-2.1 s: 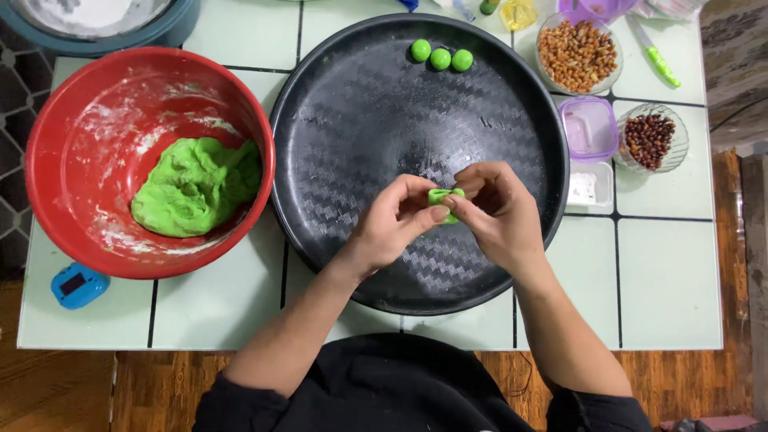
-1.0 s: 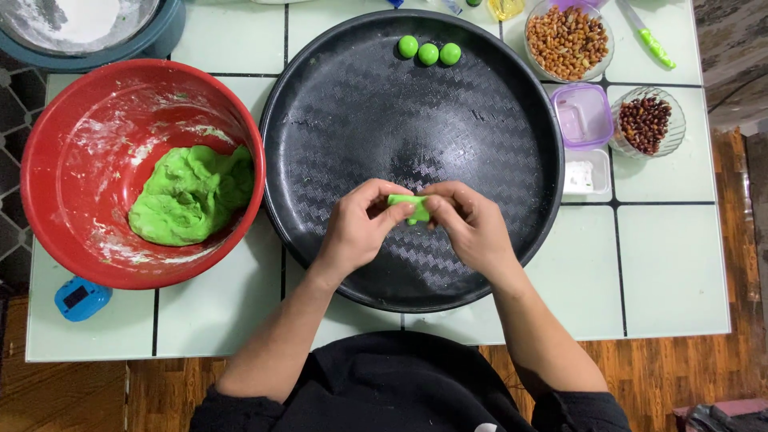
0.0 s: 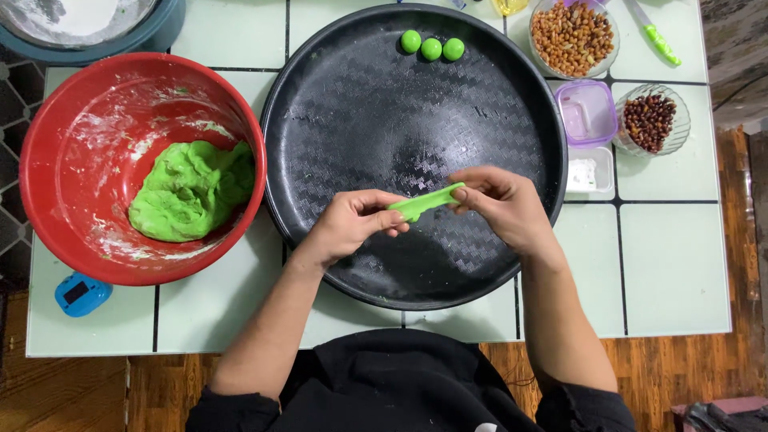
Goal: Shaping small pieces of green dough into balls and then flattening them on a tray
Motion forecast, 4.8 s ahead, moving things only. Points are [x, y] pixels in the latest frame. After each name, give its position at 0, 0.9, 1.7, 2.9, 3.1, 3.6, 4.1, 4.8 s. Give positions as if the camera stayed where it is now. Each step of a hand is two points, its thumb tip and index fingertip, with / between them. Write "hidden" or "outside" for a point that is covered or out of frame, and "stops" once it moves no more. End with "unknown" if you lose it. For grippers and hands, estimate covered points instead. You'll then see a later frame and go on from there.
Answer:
green dough piece: [427, 202] [414, 192] [378, 169] [418, 190] [414, 185] [415, 184] [411, 179] [409, 186]
tiny green dough scrap: [414, 217] [414, 217] [417, 224] [421, 246] stops
left hand: [403, 216]/[409, 202] [419, 198]/[411, 188] [378, 168]/[377, 163] [411, 189]/[410, 178] [397, 176]/[403, 168] [409, 190]/[408, 168] [404, 193]/[398, 157] [404, 181]/[403, 173]
right hand: [455, 194]/[451, 175] [418, 202]/[420, 175] [420, 224]/[423, 222] [423, 195]/[420, 173] [433, 191]/[428, 171] [417, 185]/[417, 165] [417, 185]/[418, 164] [421, 174]/[420, 162]

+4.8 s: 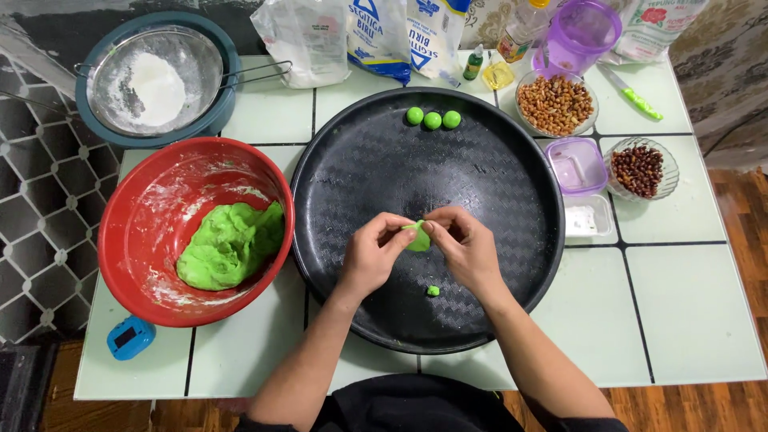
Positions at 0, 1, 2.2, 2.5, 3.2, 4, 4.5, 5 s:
green dough piece: [418, 235] [422, 218] [417, 224] [418, 223] [417, 216] [421, 231] [419, 226] [419, 212]
left hand: [413, 231]/[412, 224] [422, 221]/[419, 209] [419, 219]/[419, 215] [411, 225]/[411, 210] [412, 223]/[408, 207] [416, 239]/[416, 221] [426, 234]/[421, 223] [421, 221]/[414, 215]
right hand: [427, 224]/[426, 214] [431, 210]/[422, 201] [428, 220]/[426, 214] [437, 220]/[432, 220] [443, 207]/[417, 219] [428, 226]/[427, 214] [430, 224]/[425, 212] [442, 264]/[428, 243]

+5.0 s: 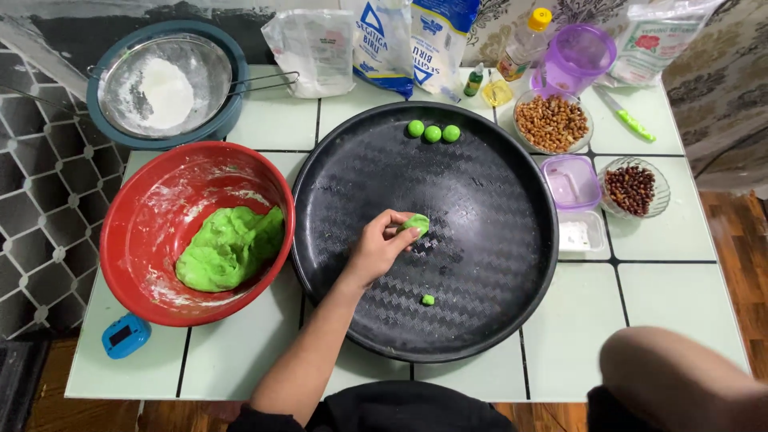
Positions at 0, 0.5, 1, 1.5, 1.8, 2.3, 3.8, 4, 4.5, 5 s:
green dough piece: [416, 224] [417, 236] [416, 237] [414, 239] [423, 247] [418, 232] hidden hidden hidden hidden
left hand: [418, 233]/[412, 227] [419, 243]/[412, 236] [417, 245]/[409, 239] [415, 249]/[409, 242] [421, 257]/[418, 240] [417, 246]/[413, 212] [375, 215]/[425, 195] [356, 215]/[401, 186] [383, 230]/[413, 203] [413, 251]/[434, 222]
right hand: [437, 274]/[424, 253] [467, 275]/[456, 279] [625, 408]/[624, 425] [446, 241]/[443, 209] [430, 240]/[430, 225] [429, 231]/[420, 215] [370, 281]/[378, 205] [357, 328]/[351, 257] [370, 308]/[365, 237] [382, 321]/[373, 237]

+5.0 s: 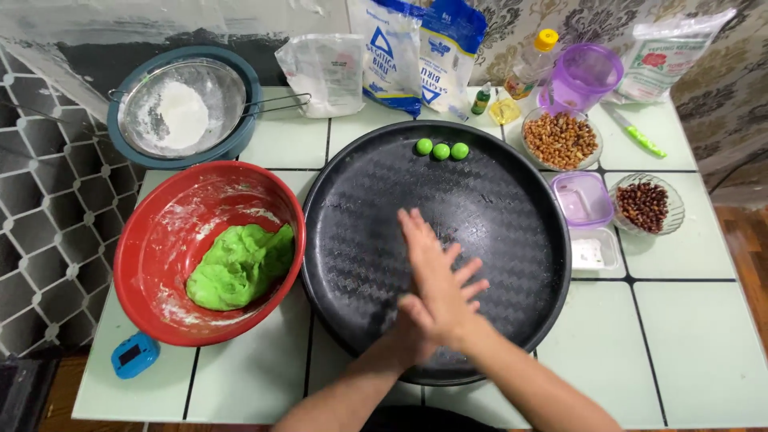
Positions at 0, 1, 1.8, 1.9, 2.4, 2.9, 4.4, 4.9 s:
green dough piece: hidden hidden hidden hidden hidden hidden [430, 262] [443, 233]
left hand: [422, 265]/[443, 236] [388, 235]/[431, 217] [409, 243]/[443, 215] [429, 267]/[442, 216] [423, 246]/[456, 226] [399, 226]/[439, 217] [422, 265]/[420, 257] [403, 250]/[413, 231]
right hand: [391, 336]/[382, 251] [386, 330]/[389, 260] [396, 305]/[402, 234] [414, 281]/[428, 213] [408, 331]/[420, 241] [377, 327]/[387, 249] [449, 259]/[444, 243] [459, 242]/[456, 223]

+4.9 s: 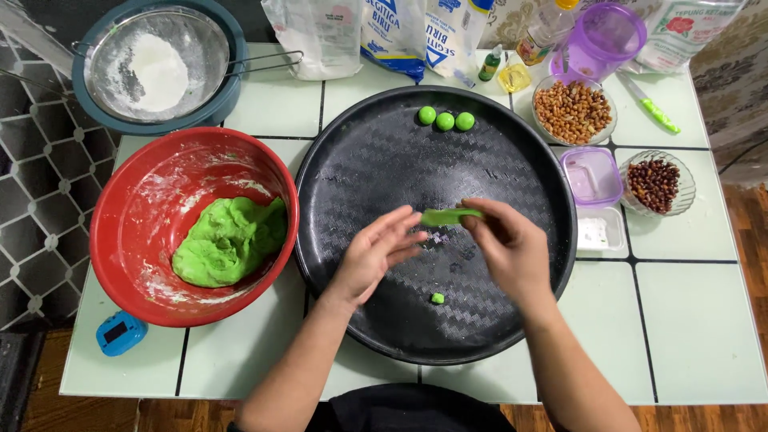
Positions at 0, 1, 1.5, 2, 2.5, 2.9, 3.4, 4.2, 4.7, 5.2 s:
green dough piece: [446, 216] [402, 242] hidden hidden hidden hidden hidden hidden hidden hidden
left hand: [403, 232]/[413, 211] [391, 218]/[417, 228] [407, 224]/[452, 202] [385, 219]/[442, 206] [388, 223]/[430, 197] [392, 250]/[436, 213] [388, 214]/[446, 213] [370, 200]/[429, 189] [381, 222]/[425, 195] [381, 224]/[431, 202]
right hand: [464, 225]/[462, 205] [465, 229]/[472, 191] [389, 261]/[397, 206] [370, 313]/[371, 247] [385, 300]/[381, 233] [375, 305]/[383, 233] [365, 331]/[374, 248] [358, 315]/[357, 247] [371, 326]/[366, 259] [381, 305]/[389, 225]

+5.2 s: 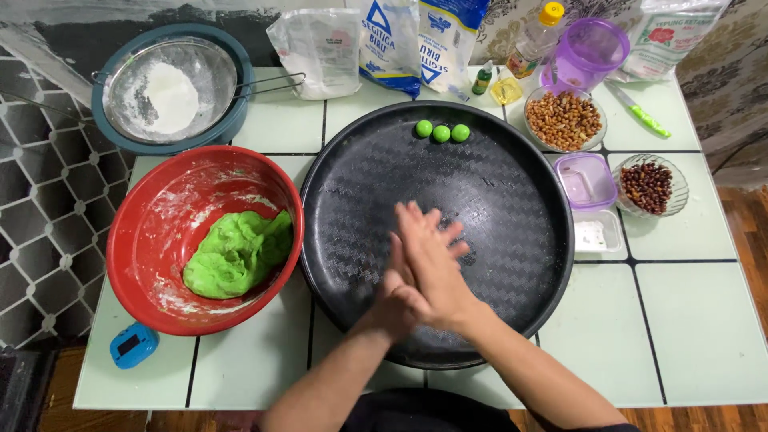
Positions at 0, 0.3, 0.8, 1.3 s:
left hand: [382, 230]/[429, 209] [378, 219]/[431, 204] [370, 222]/[416, 203] [398, 227]/[434, 212]
right hand: [384, 306]/[389, 229] [379, 327]/[382, 253] [373, 297]/[370, 243] [383, 296]/[381, 233]

